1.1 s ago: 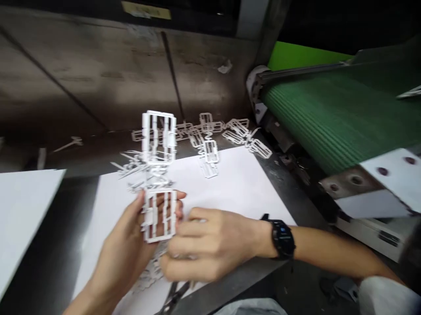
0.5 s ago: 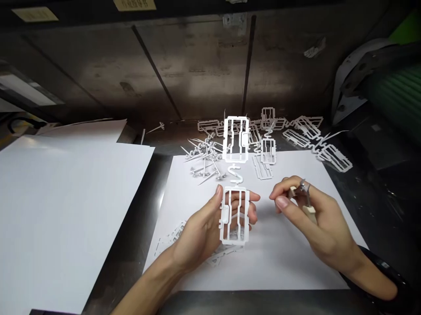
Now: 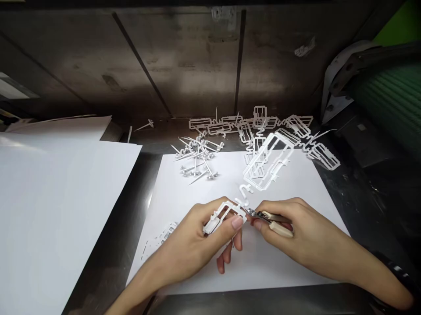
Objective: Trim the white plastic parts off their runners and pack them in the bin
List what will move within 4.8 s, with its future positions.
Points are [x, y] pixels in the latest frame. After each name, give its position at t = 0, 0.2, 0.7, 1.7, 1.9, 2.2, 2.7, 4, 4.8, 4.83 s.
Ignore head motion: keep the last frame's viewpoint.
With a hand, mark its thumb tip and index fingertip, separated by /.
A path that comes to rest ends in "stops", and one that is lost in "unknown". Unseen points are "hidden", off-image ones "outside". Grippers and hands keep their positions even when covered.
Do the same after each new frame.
cream-handled side cutters: [270, 221] [268, 225] [271, 229] [255, 234] [254, 232] [256, 233] [279, 210] [311, 170] [281, 179] [280, 179]
white plastic frames on runner: [249, 186] [252, 191] [253, 195] [245, 212] [242, 211] [244, 210] [235, 186] [279, 147] [249, 181] [248, 181]
single white plastic frame: hidden hidden hidden hidden hidden hidden [220, 237] [231, 228] [228, 241] [228, 241]
left hand: [247, 219]/[246, 231] [251, 232]/[247, 238] [249, 225]/[244, 247] [243, 229]/[238, 256] [244, 226]/[235, 256] [244, 228]/[237, 256] [233, 214]/[254, 242] [223, 195]/[237, 198] [231, 226]/[242, 212] [231, 226]/[244, 215]
right hand: [258, 224]/[266, 240] [259, 231]/[266, 246] [257, 232]/[268, 250] [237, 243]/[247, 269] [235, 239]/[250, 266] [239, 233]/[254, 259] [256, 209]/[259, 222] [283, 164]/[287, 162] [261, 183]/[264, 190] [260, 184]/[264, 191]

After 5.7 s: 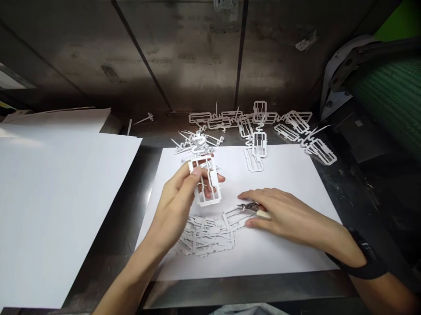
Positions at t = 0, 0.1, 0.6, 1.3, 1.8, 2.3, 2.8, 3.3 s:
cream-handled side cutters: [253, 209] [251, 209] [243, 237] [267, 181] [290, 174] [265, 201] [263, 204] [263, 210]
white plastic frames on runner: [205, 177] [201, 175] [191, 174] [198, 180] [199, 182] [223, 190] [226, 194] [227, 199]
single white plastic frame: [238, 218] [237, 217] [209, 240] [213, 238] [213, 238] [213, 238] hidden hidden
left hand: [207, 167]/[215, 170] [196, 163]/[213, 163] [170, 157]/[209, 159] [187, 160]/[225, 168] [190, 163]/[225, 172] [241, 202]/[228, 187] [240, 199]/[240, 206] [242, 205]/[239, 213]
right hand: [246, 218]/[241, 201] [247, 222]/[244, 208] [239, 238]/[231, 240] [246, 183]/[255, 196] [266, 176]/[278, 198] [252, 202]/[269, 215] [252, 206]/[261, 219] [247, 212]/[263, 235]

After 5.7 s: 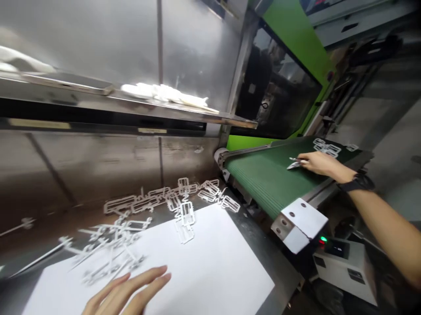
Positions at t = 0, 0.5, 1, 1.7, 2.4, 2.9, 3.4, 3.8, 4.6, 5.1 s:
cream-handled side cutters: hidden hidden hidden [204, 241] [200, 261] [214, 239] [222, 232] [222, 231] [217, 231] [209, 233]
white plastic frames on runner: [297, 163] [271, 204] outside [146, 264] [151, 264] [177, 272] [181, 277] [179, 273] [180, 274] [183, 278]

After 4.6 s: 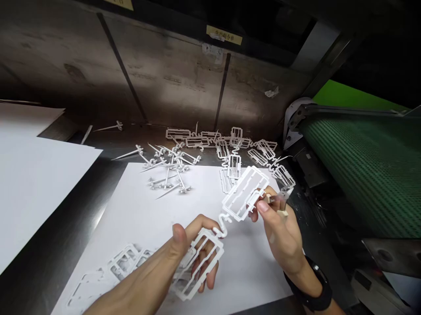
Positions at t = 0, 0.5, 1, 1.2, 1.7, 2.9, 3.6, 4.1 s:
cream-handled side cutters: [279, 202] [263, 196] [271, 196] [289, 201] [291, 205] [296, 211] [270, 210] [271, 208]
white plastic frames on runner: [224, 225] [225, 228] [228, 218] [218, 208] [177, 193] [222, 234] [223, 227] [224, 225]
left hand: [177, 213]/[220, 241] [185, 214]/[227, 257] [230, 258]/[220, 232] [216, 238]/[213, 216] [154, 192]/[206, 195] [202, 224]/[233, 288] [207, 221]/[230, 280] [208, 221]/[228, 279]
right hand: [258, 201]/[257, 216] [246, 196]/[250, 210] [251, 195]/[256, 211] [266, 197]/[260, 207] [265, 202]/[261, 214] [271, 203]/[265, 221] [244, 213]/[250, 217] [249, 209]/[249, 218]

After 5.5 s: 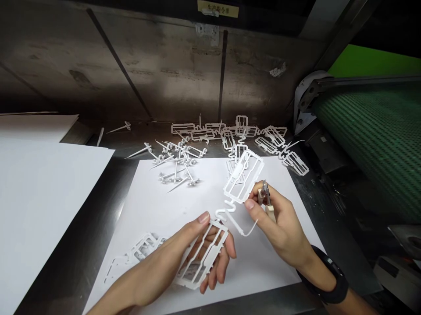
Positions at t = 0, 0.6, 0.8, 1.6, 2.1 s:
cream-handled side cutters: [267, 199] [259, 203] [243, 224] [247, 229] [247, 235]
white plastic frames on runner: [227, 211] [215, 187] [227, 194] [231, 202] [234, 209]
left hand: [213, 210]/[235, 262] [218, 215]/[208, 214] [219, 217]/[217, 231] [219, 224]/[221, 243] [223, 230]/[221, 252]
right hand: [247, 200]/[253, 212] [243, 205]/[245, 217] [230, 226]/[236, 238] [233, 232]/[247, 246] [229, 239]/[245, 257]

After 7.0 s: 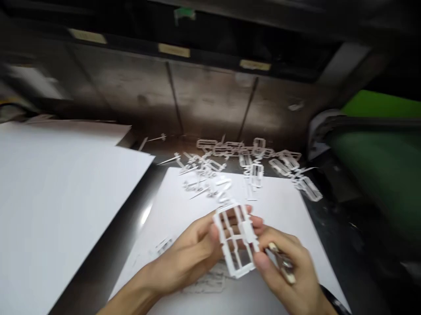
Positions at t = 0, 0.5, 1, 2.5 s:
cream-handled side cutters: [281, 262] hidden [280, 207] [291, 213]
white plastic frames on runner: [258, 162] [258, 162] [258, 162] [210, 184]

